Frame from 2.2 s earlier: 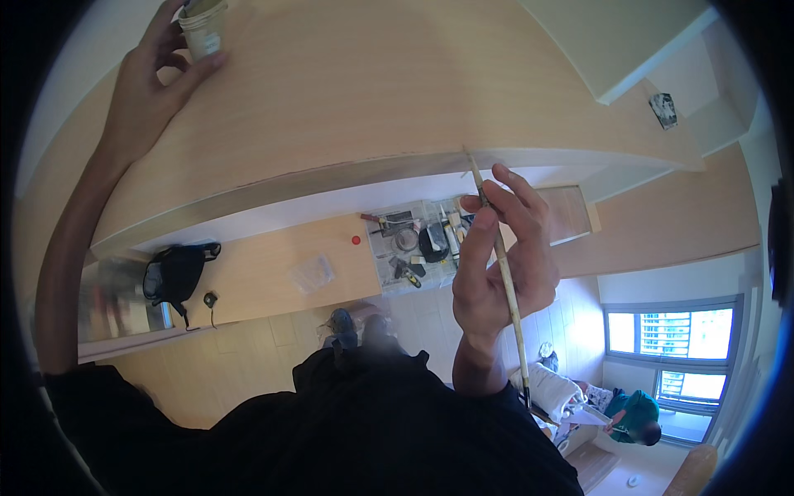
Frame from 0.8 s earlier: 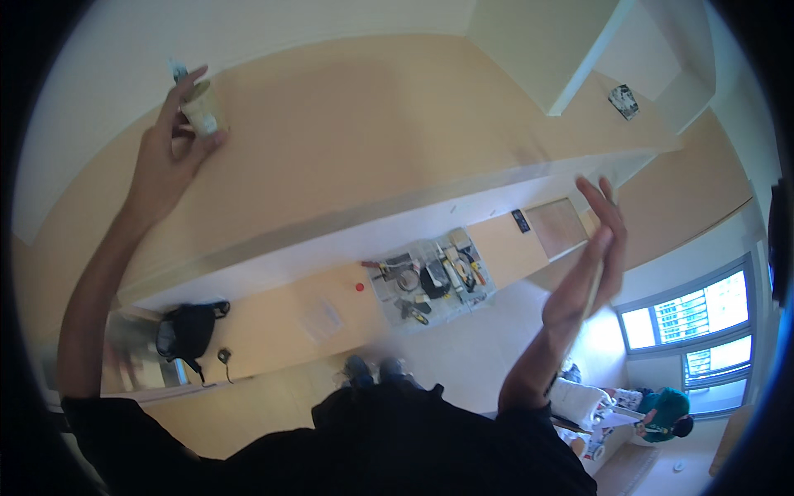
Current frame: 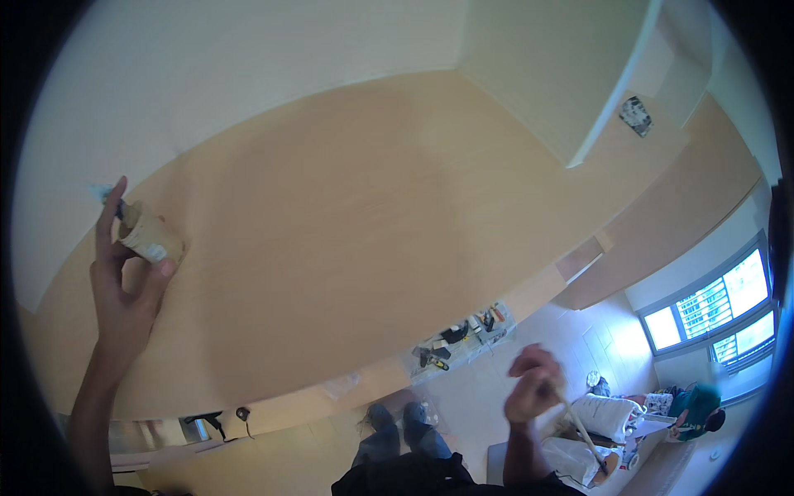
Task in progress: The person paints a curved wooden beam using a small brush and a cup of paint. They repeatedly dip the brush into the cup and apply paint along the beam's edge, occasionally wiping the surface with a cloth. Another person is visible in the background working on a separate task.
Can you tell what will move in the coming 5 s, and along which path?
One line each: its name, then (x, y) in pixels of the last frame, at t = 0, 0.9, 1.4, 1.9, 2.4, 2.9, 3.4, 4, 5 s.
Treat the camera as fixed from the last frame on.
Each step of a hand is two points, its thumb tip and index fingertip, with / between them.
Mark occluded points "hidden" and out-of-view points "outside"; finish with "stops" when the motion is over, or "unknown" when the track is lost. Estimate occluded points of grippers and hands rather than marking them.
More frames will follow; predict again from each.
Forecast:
thin long-handled paintbrush: (578, 424) (264, 495) (264, 479) (267, 474) (267, 470) (270, 472) (271, 470) (279, 470) (318, 472)
left hand: (161, 260)/(126, 184) outside/(284, 491) (254, 477)/(287, 475) (259, 471)/(289, 467) (262, 466)/(291, 446) (264, 467)/(295, 457) (268, 464)/(296, 449) (273, 462)/(302, 446) (318, 467)/(342, 447)
right hand: (542, 373)/(521, 359) (561, 313)/(566, 236) (512, 303)/(481, 246) (525, 268)/(506, 233) (500, 345)/(452, 304) (454, 334)/(465, 266) (358, 422)/(309, 376) (270, 489)/(213, 427) (418, 437)/(421, 435)

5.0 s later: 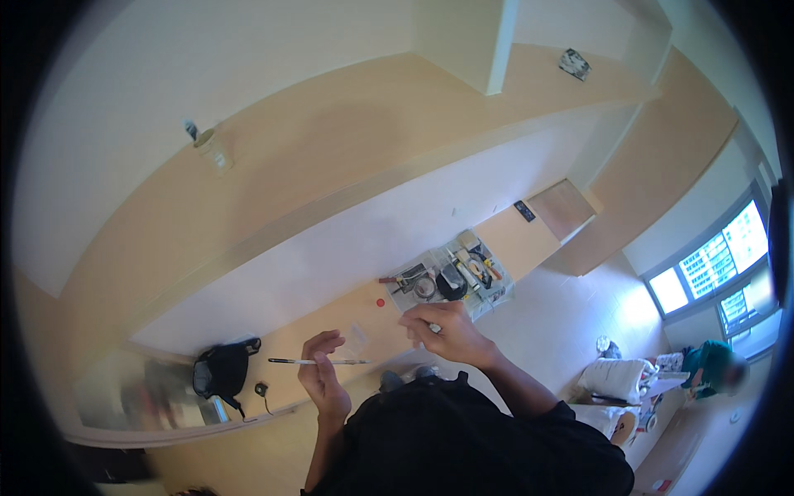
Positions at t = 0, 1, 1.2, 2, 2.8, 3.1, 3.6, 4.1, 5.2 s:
thin long-handled paintbrush: (318, 362) (201, 345) (201, 335) (181, 332) (185, 332) (186, 328) (186, 328) (184, 328) (368, 343)
left hand: (318, 352)/(340, 339) (202, 322)/(205, 306) (181, 306)/(187, 293) (164, 299)/(172, 289) (170, 300)/(179, 297) (173, 298)/(181, 298) (172, 295)/(178, 289) (173, 296)/(179, 286) (360, 337)/(369, 314)
right hand: (403, 322)/(406, 323) (407, 198)/(457, 153) (402, 193)/(452, 150) (391, 206)/(410, 155) (399, 189)/(405, 191) (393, 188)/(399, 191) (396, 192)/(412, 181) (401, 179)/(418, 153) (382, 355)/(374, 343)

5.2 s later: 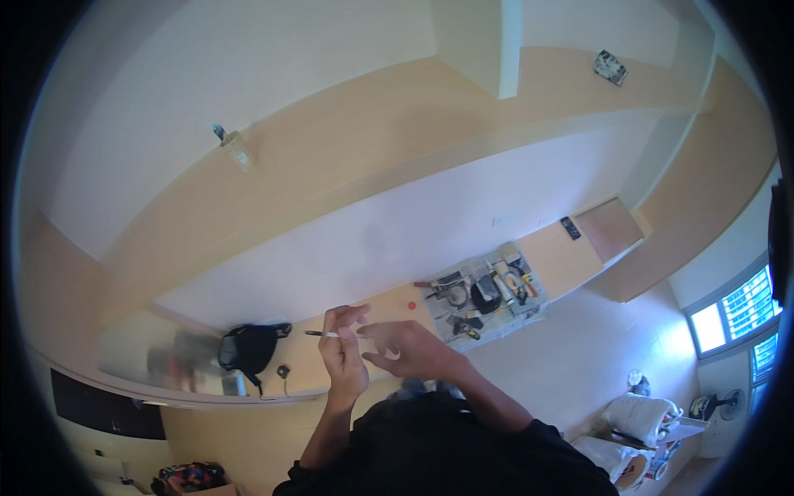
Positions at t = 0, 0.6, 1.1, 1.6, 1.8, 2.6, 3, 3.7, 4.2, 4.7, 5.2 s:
small paint cup with tape tab: (237, 151) (237, 151) (237, 151) (237, 151) (237, 151) (237, 151) (238, 152) (270, 257) (330, 302) (321, 307) (314, 311)
thin long-handled paintbrush: (354, 335) (511, 294) (544, 299) (562, 309) (559, 316) (538, 155) (588, 215) (526, 321) (424, 324) (404, 337) (397, 332)
left hand: (343, 327)/(364, 309) (224, 210)/(180, 175) (242, 166)/(213, 117) (231, 200)/(207, 133) (220, 202)/(200, 136) (234, 199)/(226, 130) (251, 170)/(242, 121) (294, 276)/(267, 224) (339, 313)/(338, 291) (332, 312)/(336, 300) (327, 314)/(331, 304)
right hand: (373, 351)/(368, 338) (473, 293)/(464, 286) (518, 276)/(509, 265) (550, 290)/(543, 283) (555, 290)/(551, 280) (509, 119)/(502, 94) (564, 178)/(560, 185) (502, 296)/(508, 286) (382, 323)/(379, 310) (340, 318)/(339, 307) (332, 314)/(329, 305)

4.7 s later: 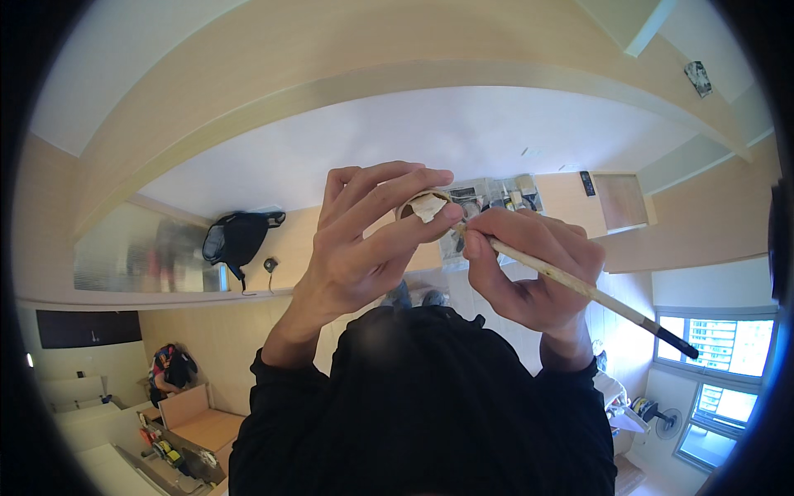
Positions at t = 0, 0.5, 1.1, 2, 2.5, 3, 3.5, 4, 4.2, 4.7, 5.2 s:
small paint cup with tape tab: (424, 212) (418, 217) (420, 218) (432, 210) (440, 209) (437, 197) (387, 166) (330, 151) stops
thin long-handled paintbrush: (571, 280) (568, 272) (569, 267) (588, 262) (594, 248) (578, 198) (542, 183) (470, 169) (467, 165) (474, 162) (482, 164)
left hand: (418, 218)/(455, 207) (414, 221)/(452, 212) (417, 225)/(452, 216) (426, 218)/(471, 208) (434, 222)/(480, 206) (437, 221)/(445, 153) (405, 188)/(372, 128) (350, 169)/(308, 121) stops
right hand: (466, 235)/(477, 221) (454, 228)/(463, 216) (452, 229)/(462, 211) (469, 222)/(480, 206) (479, 217)/(485, 202) (552, 189)/(545, 184) (510, 146)/(511, 120) (436, 121)/(441, 98) (441, 116)/(441, 97) (450, 113)/(451, 93) (450, 115)/(458, 92)

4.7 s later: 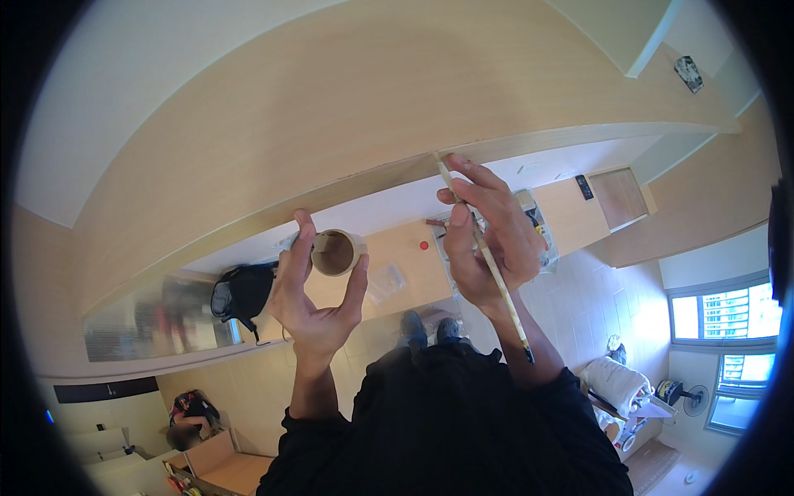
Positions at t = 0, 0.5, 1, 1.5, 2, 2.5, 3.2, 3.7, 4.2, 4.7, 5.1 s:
thin long-handled paintbrush: (488, 255) (496, 254) (507, 251) (519, 249) (531, 249) (527, 251) (531, 255) (532, 255) (530, 255) (544, 262) (540, 261)
right hand: (458, 201)/(456, 177) (457, 199)/(465, 175) (474, 192)/(479, 170) (494, 191)/(495, 163) (501, 190)/(507, 163) (495, 191)/(500, 166) (496, 193)/(502, 165) (501, 191)/(502, 162) (496, 189)/(497, 160) (504, 189)/(503, 165) (497, 192)/(502, 168)

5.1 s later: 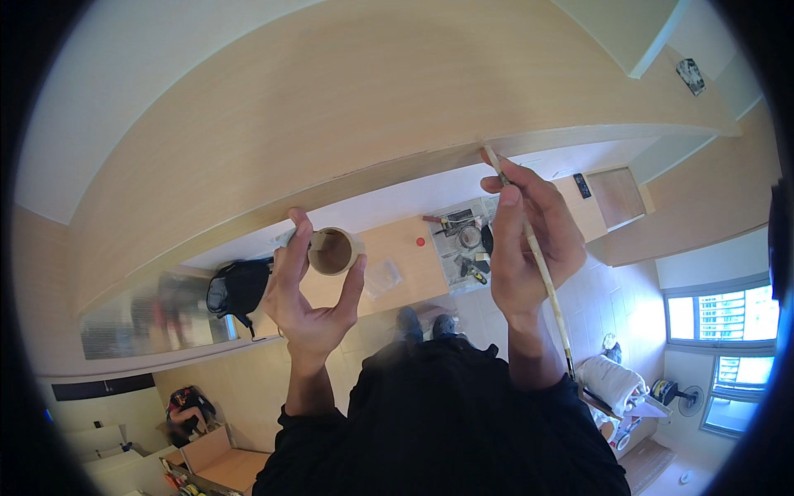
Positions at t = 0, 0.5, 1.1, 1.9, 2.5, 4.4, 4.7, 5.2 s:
thin long-handled paintbrush: (541, 260) (533, 259) (510, 260) (484, 262) (484, 267) (485, 275) (504, 257) (522, 255)
right hand: (499, 189)/(503, 165) (498, 189)/(501, 160) (472, 200)/(474, 175) (442, 205)/(441, 182) (443, 207)/(445, 186) (458, 209)/(459, 193) (472, 192)/(475, 177) (492, 187)/(497, 172)

